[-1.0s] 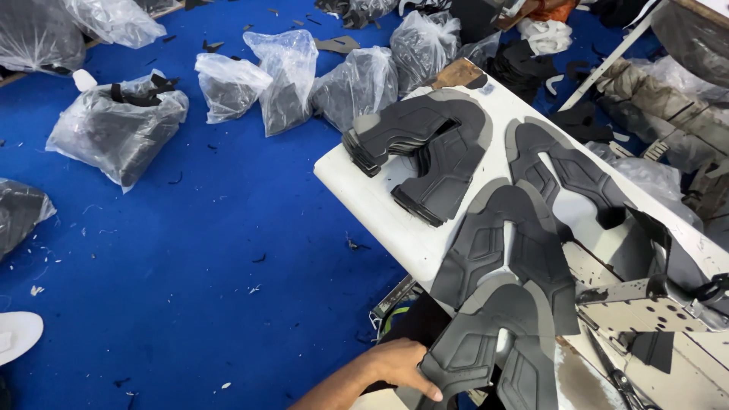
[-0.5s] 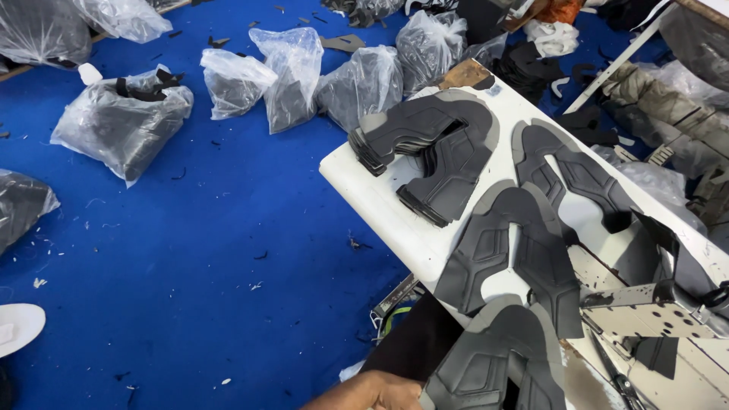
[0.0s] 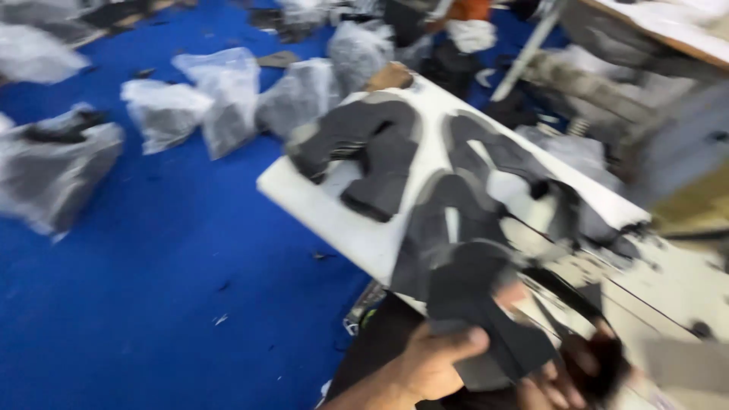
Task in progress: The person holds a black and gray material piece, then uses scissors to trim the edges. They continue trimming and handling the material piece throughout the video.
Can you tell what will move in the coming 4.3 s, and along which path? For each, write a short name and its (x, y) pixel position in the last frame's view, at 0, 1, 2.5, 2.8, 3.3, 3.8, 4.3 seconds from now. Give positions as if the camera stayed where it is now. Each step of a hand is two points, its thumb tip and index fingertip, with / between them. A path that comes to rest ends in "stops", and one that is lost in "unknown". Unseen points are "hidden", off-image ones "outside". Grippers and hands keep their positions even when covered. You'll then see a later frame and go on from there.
black and gray shoe upper piece: (490, 319) (522, 337) (527, 345) (530, 346) (524, 348) (514, 335) (514, 332)
left hand: (482, 346)/(519, 309) (492, 342)/(456, 285) (498, 351)/(469, 293) (501, 357)/(469, 298) (490, 352)/(461, 297) (494, 343)/(471, 293) (491, 342)/(474, 296)
right hand: (624, 404)/(582, 353) (583, 361)/(572, 313) (577, 370)/(576, 328) (580, 374)/(579, 329) (575, 379)/(557, 347) (566, 361)/(544, 324) (556, 359)/(541, 323)

